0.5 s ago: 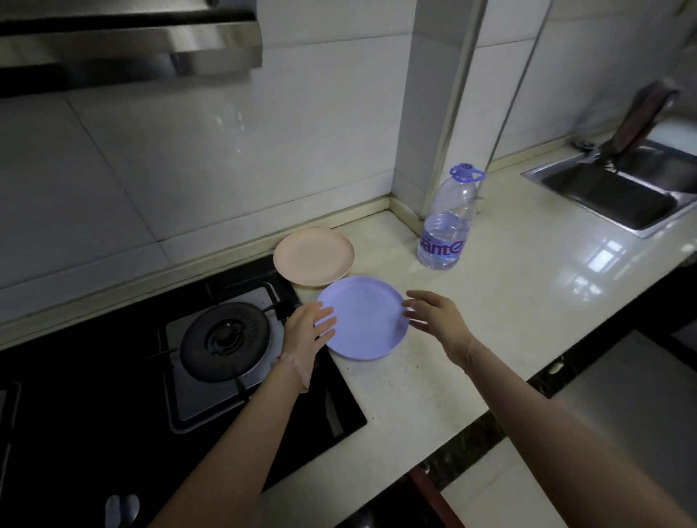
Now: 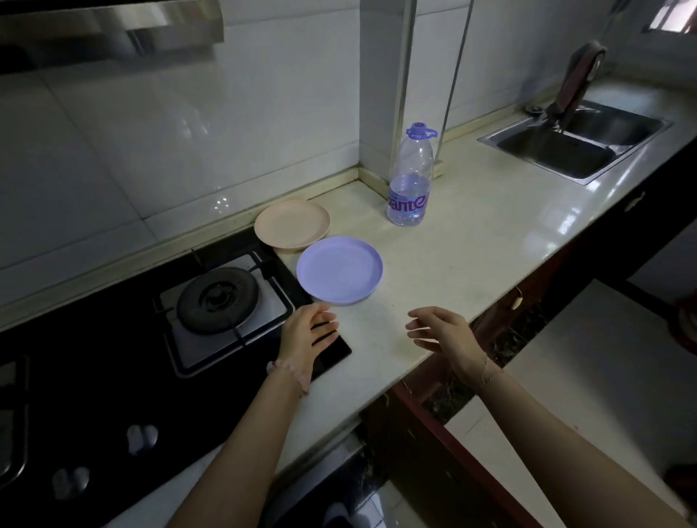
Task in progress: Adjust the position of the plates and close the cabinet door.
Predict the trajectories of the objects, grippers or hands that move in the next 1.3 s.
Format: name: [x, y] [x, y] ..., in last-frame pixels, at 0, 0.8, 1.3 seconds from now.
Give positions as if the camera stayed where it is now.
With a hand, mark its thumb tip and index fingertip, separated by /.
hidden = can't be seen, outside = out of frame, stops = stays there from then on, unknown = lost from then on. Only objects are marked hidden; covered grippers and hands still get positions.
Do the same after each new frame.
dark red cabinet door: [446, 474] [446, 474] [443, 446]
left hand: [321, 306]/[331, 311] [425, 473]/[439, 474] outside
right hand: [417, 314]/[405, 316] [497, 453]/[485, 454] [528, 524]/[511, 490]

